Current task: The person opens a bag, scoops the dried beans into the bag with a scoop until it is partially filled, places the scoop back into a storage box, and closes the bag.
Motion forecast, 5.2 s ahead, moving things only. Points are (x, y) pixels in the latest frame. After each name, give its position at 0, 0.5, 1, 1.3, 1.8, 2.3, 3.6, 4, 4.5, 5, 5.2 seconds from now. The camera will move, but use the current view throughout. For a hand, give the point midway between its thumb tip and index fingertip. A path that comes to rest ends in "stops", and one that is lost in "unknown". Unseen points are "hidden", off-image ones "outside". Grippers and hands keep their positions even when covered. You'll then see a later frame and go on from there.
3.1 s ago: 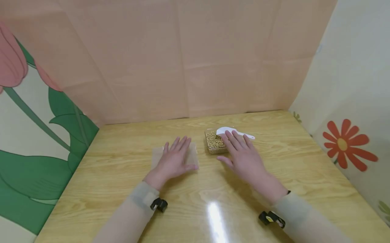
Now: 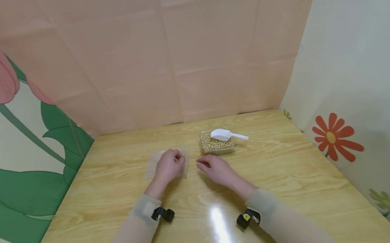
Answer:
clear plastic zip bag: (167, 164) (170, 161) (171, 161) (172, 161) (174, 158) (180, 155) (182, 153) stops
left hand: (189, 159) (191, 158) (192, 158) (193, 159) (189, 156) (184, 152) (195, 161) (195, 162) (193, 163) (195, 166) (195, 167)
right hand: (204, 163) (200, 159) (198, 158) (197, 159) (200, 160) (205, 158) (206, 155) stops

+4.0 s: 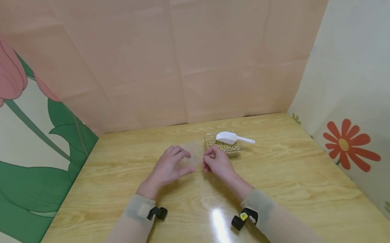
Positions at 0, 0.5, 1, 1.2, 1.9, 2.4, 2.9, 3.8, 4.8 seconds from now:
left hand: (199, 165) (197, 165) (199, 169) (199, 170) (202, 159) (200, 154) stops
right hand: (212, 158) (213, 157) (212, 156) (213, 156) (211, 155) (211, 155) (212, 153) (229, 143) (246, 139)

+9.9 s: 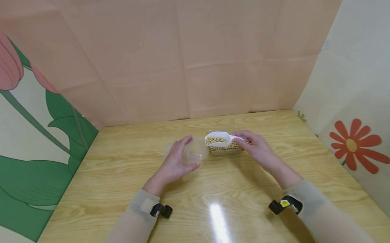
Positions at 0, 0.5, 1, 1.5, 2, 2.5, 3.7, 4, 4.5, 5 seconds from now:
white plastic scoop: (222, 139) (216, 141) (213, 142) (211, 142) (209, 143) (211, 141) (243, 134) (241, 135) (235, 139) (234, 139)
right hand: (240, 138) (233, 139) (229, 140) (226, 140) (223, 141) (226, 141) (258, 132) (255, 132) (247, 136) (247, 136)

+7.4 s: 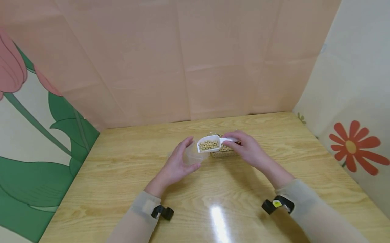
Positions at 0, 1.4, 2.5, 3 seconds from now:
white plastic scoop: (213, 143) (212, 142) (234, 130) (236, 130)
left hand: (203, 151) (204, 151) (196, 141) (198, 139)
right hand: (229, 141) (227, 141) (251, 131) (253, 130)

